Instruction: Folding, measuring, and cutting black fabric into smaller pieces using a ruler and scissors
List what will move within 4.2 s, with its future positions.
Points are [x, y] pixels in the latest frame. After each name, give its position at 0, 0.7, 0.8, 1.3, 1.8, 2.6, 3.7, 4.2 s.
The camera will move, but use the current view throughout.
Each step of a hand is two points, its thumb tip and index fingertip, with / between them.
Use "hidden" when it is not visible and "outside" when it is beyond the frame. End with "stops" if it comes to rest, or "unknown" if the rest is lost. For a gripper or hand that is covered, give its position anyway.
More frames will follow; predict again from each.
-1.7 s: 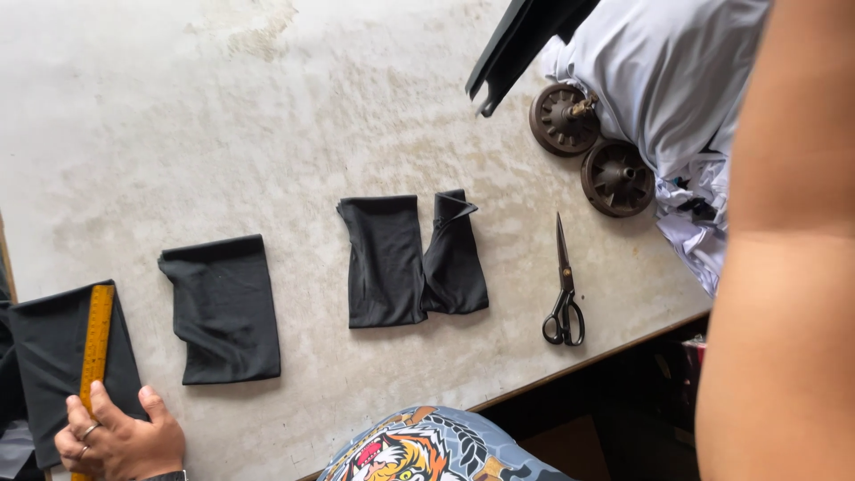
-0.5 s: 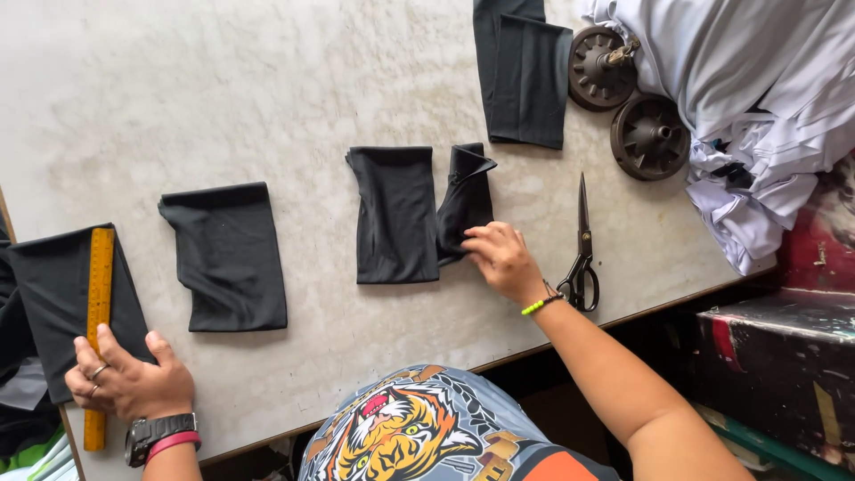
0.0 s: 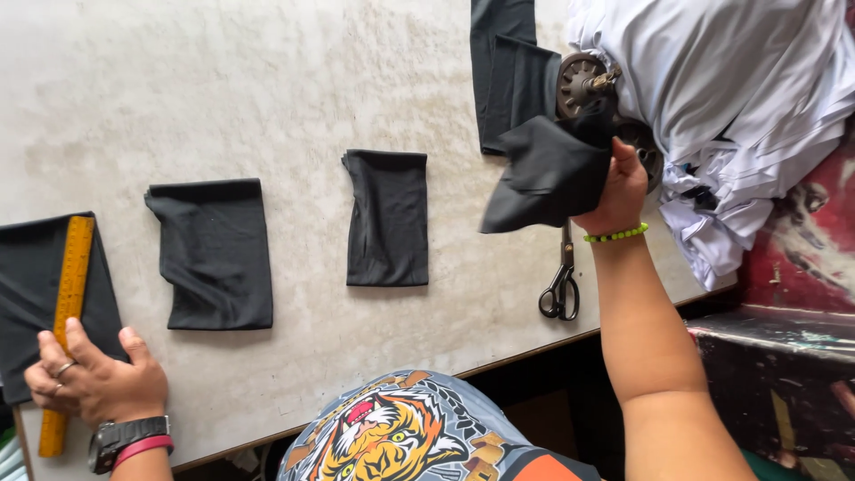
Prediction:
crumpled black fabric piece: [548, 174] [602, 137] [599, 142] [591, 144] outside [506, 54] hidden hidden
narrow folded black fabric piece: [387, 218] [387, 218] [387, 218] [387, 218] [387, 218] [384, 200] [480, 32] [480, 32]
wide folded black fabric piece: [214, 255] [214, 255] [214, 255] [214, 255] [214, 255] [214, 255] [214, 255] [400, 111]
right hand: [613, 141]/[588, 130] [666, 116]/[627, 94] [684, 117]/[620, 88] [643, 117]/[614, 98] outside [397, 244]/[391, 236] [238, 318]/[227, 267] [417, 78]/[399, 56]

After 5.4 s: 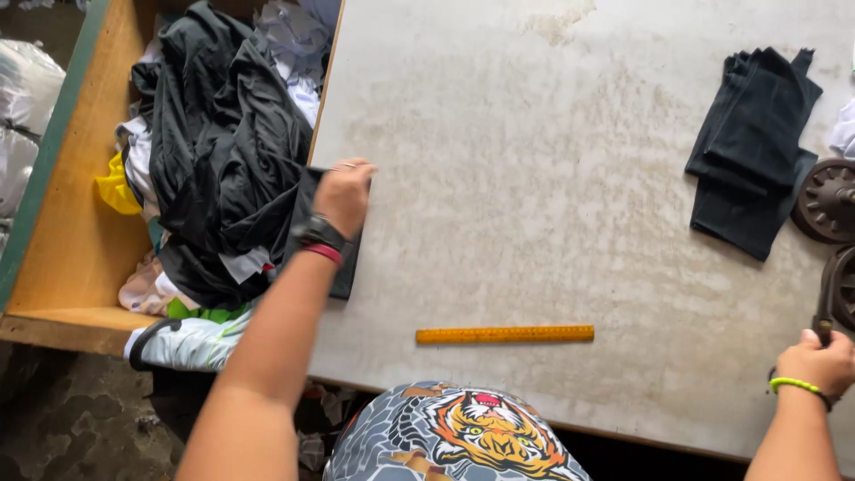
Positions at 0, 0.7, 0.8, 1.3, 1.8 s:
large black fabric sheet: [247, 174] [247, 163] [256, 173] [340, 237] [361, 278]
orange ruler: [505, 334] [490, 330] [511, 292] [776, 285] outside
left hand: [366, 186]/[381, 171] [366, 214]/[377, 209] [393, 243]/[405, 240] [607, 370]/[601, 360] [562, 371]/[582, 349]
right hand: [812, 330]/[830, 330] [546, 337]/[552, 316] [560, 338]/[561, 327] [757, 325]/[793, 327] [575, 396]/[602, 328]

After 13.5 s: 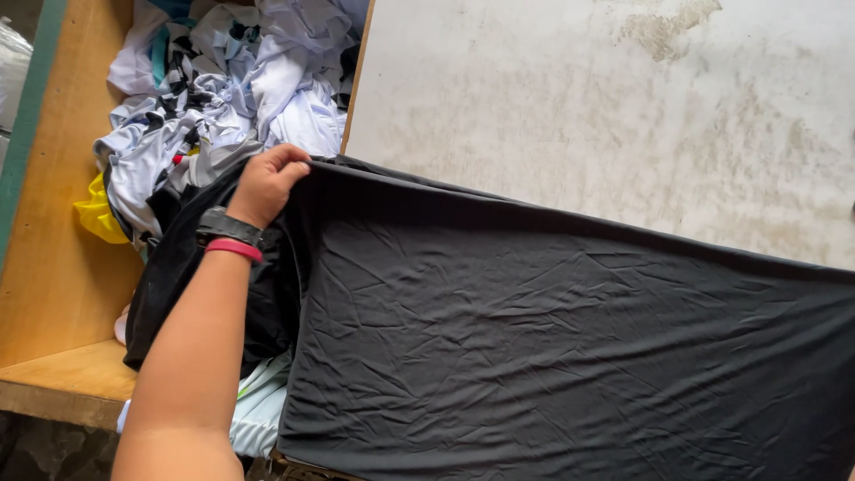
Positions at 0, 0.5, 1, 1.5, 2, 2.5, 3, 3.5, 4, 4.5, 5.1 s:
large black fabric sheet: [534, 341] [538, 334] [537, 346] [533, 338] [533, 338] [540, 349] [562, 382] [560, 381] [566, 379] [558, 336] [562, 327]
left hand: [306, 165]/[312, 159] [334, 160]/[331, 148] [323, 160]/[319, 164] [329, 168]/[323, 161] [263, 362]/[277, 377] [251, 384]/[251, 382] [204, 451]/[207, 415] [204, 438]/[221, 422] [163, 438]/[183, 414] [237, 228]/[245, 222] [230, 219]/[238, 214]

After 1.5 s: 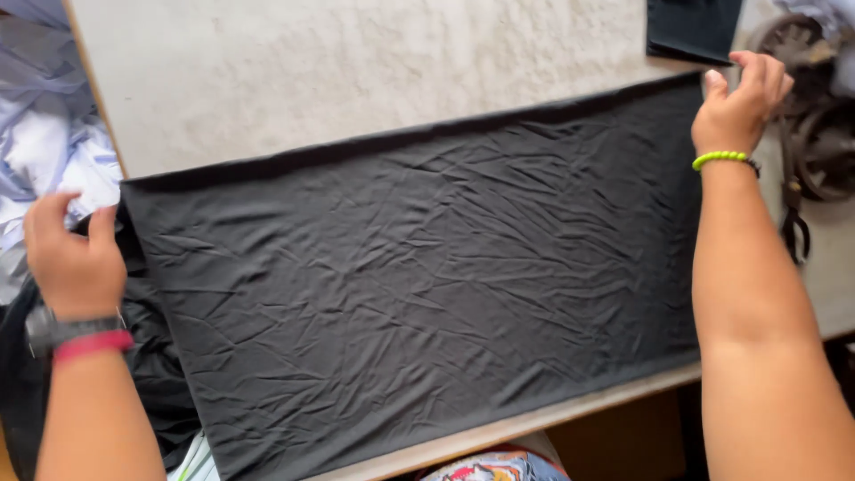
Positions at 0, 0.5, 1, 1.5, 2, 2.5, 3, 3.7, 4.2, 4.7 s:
large black fabric sheet: [427, 274] [427, 274] [431, 281] [451, 300] [449, 300] [448, 297] [436, 261] [431, 252] [434, 249] [425, 266]
left hand: [103, 213]/[87, 209] [183, 432]/[213, 435] [168, 461]/[171, 458] outside outside outside [49, 322]/[58, 311] [32, 317]/[43, 307] [25, 306]/[36, 300] unknown
right hand: [714, 81]/[728, 68] [715, 320]/[731, 334] [711, 344]/[726, 342] [751, 350]/[766, 351] [754, 350]/[758, 341] [795, 309]/[788, 301] [726, 133]/[723, 125] [707, 97]/[706, 93] [707, 91]/[704, 86] [684, 95]/[684, 91]

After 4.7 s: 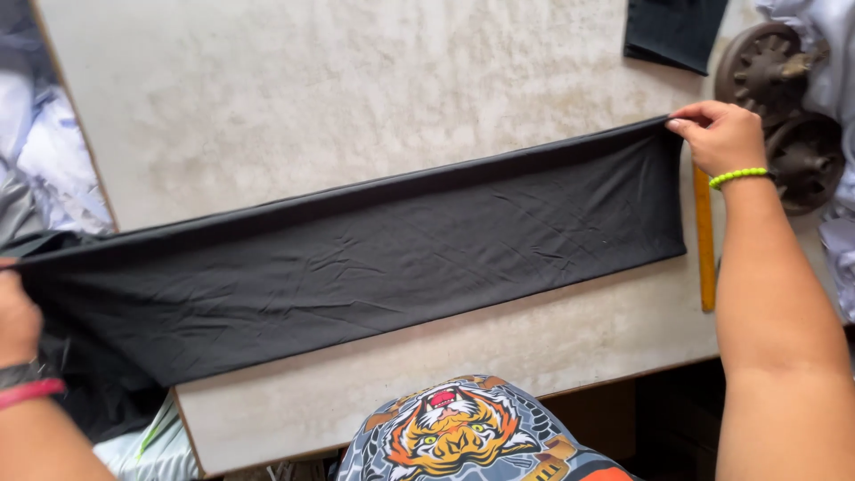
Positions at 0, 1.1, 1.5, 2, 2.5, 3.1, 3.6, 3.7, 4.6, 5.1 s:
large black fabric sheet: [401, 257] [410, 237] [402, 240] [394, 274] [418, 316] [474, 327] [584, 362] stops
black tailor scissors: [752, 225] [752, 225] [752, 225] [752, 225] [752, 225] [759, 227] [726, 397] [708, 402] [673, 366] [683, 357]
right hand: [672, 122]/[673, 117] [649, 236]/[669, 251] [657, 240]/[672, 244] [651, 279]/[673, 294] [726, 286]/[732, 292] [738, 271]/[737, 254] [704, 437]/[717, 441] [692, 445]/[699, 445] [652, 399]/[655, 402] [662, 394]/[664, 399]

